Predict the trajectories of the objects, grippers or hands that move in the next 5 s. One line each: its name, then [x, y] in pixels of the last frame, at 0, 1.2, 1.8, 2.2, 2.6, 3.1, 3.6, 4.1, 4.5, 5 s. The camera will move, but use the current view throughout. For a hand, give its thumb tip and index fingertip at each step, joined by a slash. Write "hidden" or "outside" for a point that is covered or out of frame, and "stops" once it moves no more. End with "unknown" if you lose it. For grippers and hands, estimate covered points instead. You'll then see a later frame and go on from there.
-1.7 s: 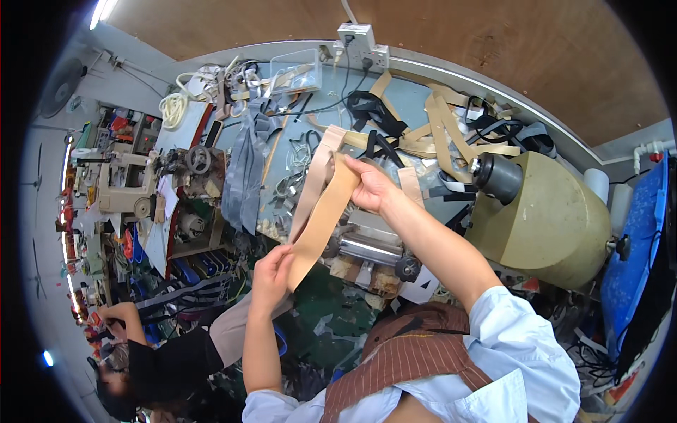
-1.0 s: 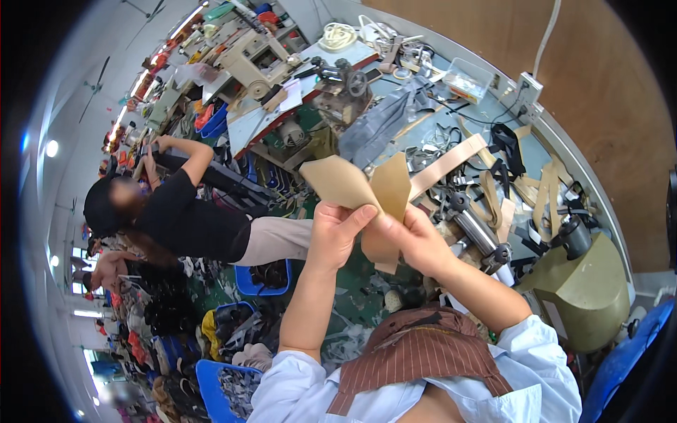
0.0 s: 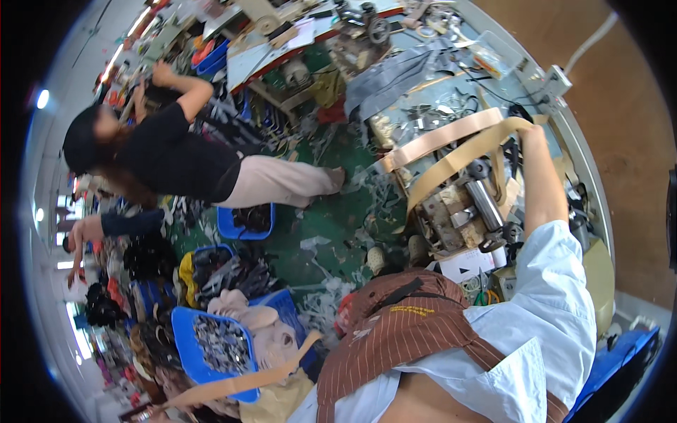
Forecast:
tan leather strip: [243, 383] [410, 241] [445, 216] [423, 238] [399, 241] [387, 242] [382, 252] [380, 276] [360, 287] [357, 285]
tan and maroon leather strip: [455, 162] [415, 196] stops
small metal folding guide: [461, 219] [460, 214] [467, 245] [448, 215] [414, 204] [396, 199] [392, 213] [408, 226] [392, 239] [374, 245]
left hand: [139, 401]/[139, 399] [402, 244]/[403, 242] [448, 213]/[434, 214] [424, 231]/[414, 235] [401, 219]/[397, 208] [385, 225]/[381, 211] [382, 235]/[375, 234] [385, 263]/[373, 261] [367, 272]/[361, 269] [366, 267]/[351, 275]
right hand: [527, 108]/[517, 105] [465, 216]/[460, 215] [465, 261]/[465, 252] [438, 229]/[449, 219] [405, 239]/[409, 219] [403, 223]/[400, 187] [397, 240]/[398, 205] [424, 207]/[422, 219] [403, 227]/[404, 235] [407, 239]/[411, 227]

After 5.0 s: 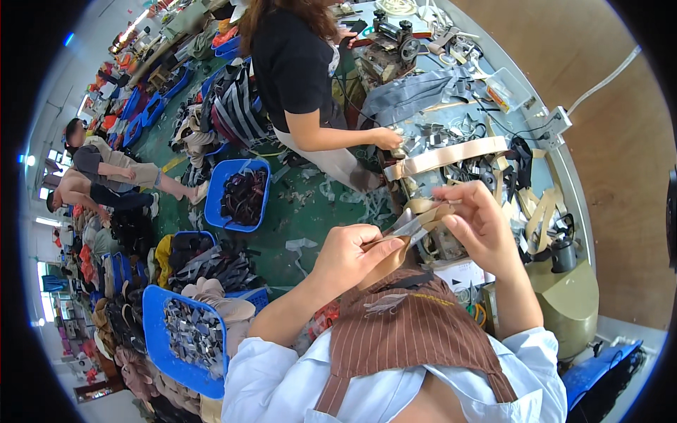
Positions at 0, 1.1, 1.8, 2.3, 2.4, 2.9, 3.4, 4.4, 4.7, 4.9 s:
tan leather strip: [389, 259] [439, 254] [421, 220] [418, 211] [386, 259] [401, 261] [410, 253] [386, 268] [513, 187] [513, 187]
small metal folding guide: [405, 225] [445, 200] [436, 211] [443, 202] [448, 202] [454, 230] [468, 223] stops
left hand: [399, 243]/[379, 254] [427, 179]/[446, 229] [424, 233]/[421, 225] [431, 218]/[430, 213] [438, 217]/[437, 212] [447, 239]/[443, 237] [460, 226]/[456, 220] [344, 290]/[341, 296] [396, 244]/[393, 249] [417, 203]/[415, 200]
right hand: [447, 216]/[451, 206] [456, 190]/[451, 192] [456, 202]/[457, 206] [403, 260]/[416, 218] [383, 259]/[382, 233] [376, 266]/[368, 258] [406, 254]/[398, 249] [437, 228]/[435, 231] [433, 228]/[431, 231] [437, 243]/[435, 245]

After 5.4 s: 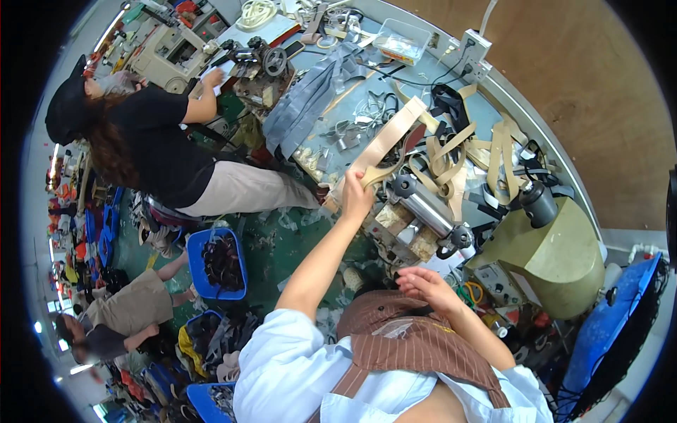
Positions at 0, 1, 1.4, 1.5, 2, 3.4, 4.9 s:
tan and maroon leather strip: [387, 169] [262, 282] [232, 338] [231, 350] [297, 350] [346, 278] [371, 292]
tan and maroon leather strip: hidden [263, 272] [321, 234] [334, 230] [363, 208] [347, 220] [347, 220]
small metal folding guide: [408, 233] [408, 233] [408, 233] [408, 233] [408, 233] [408, 231] [373, 275]
left hand: [369, 184]/[360, 175] [278, 307]/[266, 297] [197, 361]/[185, 347] [189, 396]/[179, 385] outside [340, 281]/[340, 279] [368, 278]/[369, 263]
right hand: [410, 275]/[400, 272] [290, 317]/[267, 297] [329, 205]/[308, 211] [359, 161]/[337, 168] [438, 104]/[426, 102] [410, 234]/[403, 230] [392, 286]/[404, 250]

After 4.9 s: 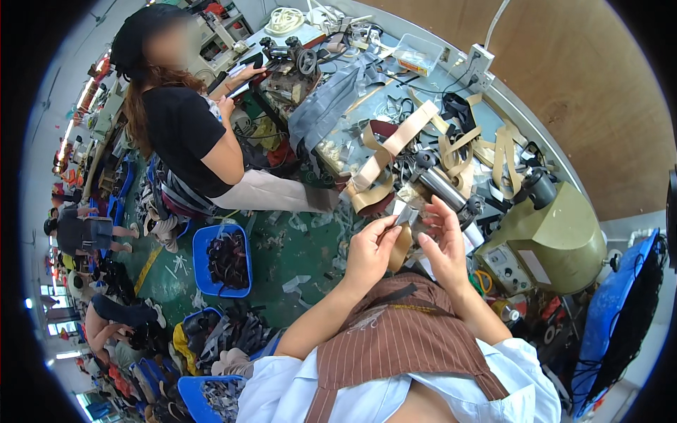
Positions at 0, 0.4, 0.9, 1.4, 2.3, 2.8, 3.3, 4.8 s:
tan and maroon leather strip: [399, 246] [402, 254] [399, 261] [395, 273] [390, 277] [387, 279] [394, 248] [389, 249]
small metal folding guide: [407, 214] [409, 219] [410, 233] [412, 244] [408, 253] [408, 251] [407, 240] [426, 211]
left hand: [397, 230]/[397, 218] [399, 237]/[396, 232] [404, 253]/[397, 253] [400, 264]/[396, 264] [399, 271]/[381, 274] [399, 265]/[387, 275] [401, 265]/[393, 255] [397, 224]/[397, 221]
right hand: [420, 237]/[430, 202] [410, 235]/[416, 210] [414, 249]/[415, 230] [429, 235]/[427, 236] [434, 226]/[431, 233] [428, 248]/[433, 242] [427, 232]/[429, 233] [376, 265]/[362, 263]

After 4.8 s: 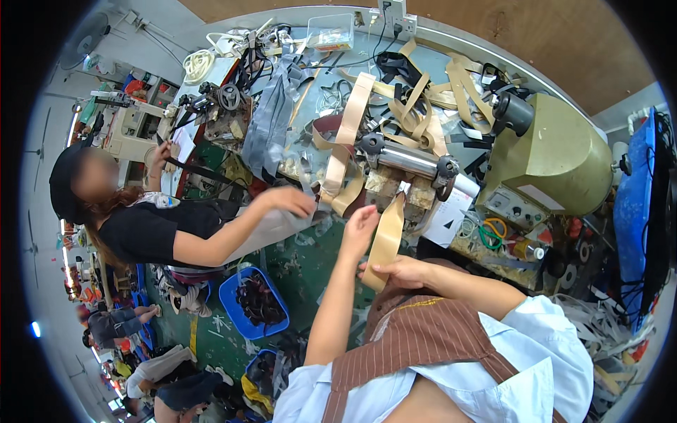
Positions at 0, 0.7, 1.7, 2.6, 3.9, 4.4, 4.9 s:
tan and maroon leather strip: [385, 241] [372, 286] [374, 280] [410, 104] stops
tan and maroon leather strip: [347, 194] [347, 194] [347, 194] [338, 165] [316, 310] [303, 344] [295, 329]
left hand: [380, 217]/[380, 211] [356, 350]/[361, 346] [351, 354]/[358, 352] [364, 160]/[360, 157] [312, 331]/[340, 305] [245, 370]/[233, 339] [273, 358]/[265, 317]
right hand: [375, 266]/[363, 267] [384, 212]/[387, 218] [383, 201]/[385, 209] [399, 239]/[399, 243] [337, 329]/[332, 330] [351, 335]/[347, 337] [327, 331]/[335, 332]

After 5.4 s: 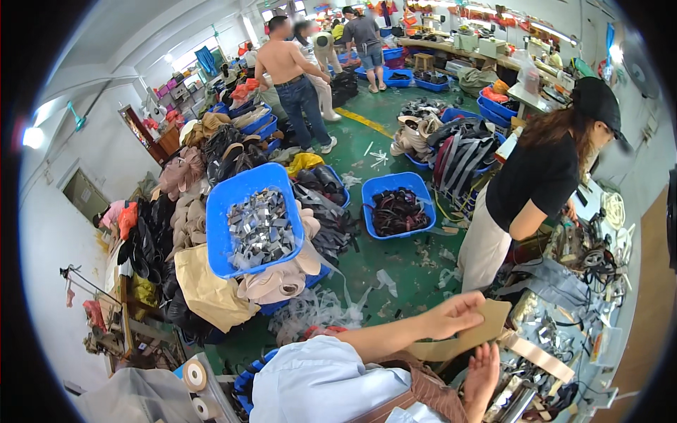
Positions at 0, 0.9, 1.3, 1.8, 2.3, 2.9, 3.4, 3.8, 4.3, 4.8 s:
tan and maroon leather strip: [471, 331] [494, 390] [504, 387] [514, 353] [492, 337] [487, 351] [490, 348] [480, 356] [485, 328] [484, 314]
small metal folding guide: hidden [468, 416] [480, 421] [525, 351] [512, 317] [512, 330] [512, 330] [510, 345] [504, 305] [497, 290]
left hand: [481, 322]/[483, 319] [492, 386]/[487, 379] [501, 388]/[495, 377] [514, 350]/[497, 345] [501, 325]/[511, 314] [498, 342]/[497, 336] [501, 340]/[488, 336] [497, 351]/[485, 344] [491, 311]/[483, 311] [483, 297]/[474, 297]
right hand: [497, 363]/[492, 351] [465, 422]/[469, 418] outside [514, 357]/[530, 353] [501, 340]/[519, 326] [508, 349]/[527, 326] [515, 341]/[527, 330] [533, 343]/[526, 348] [535, 300]/[531, 299] [536, 304]/[546, 292]

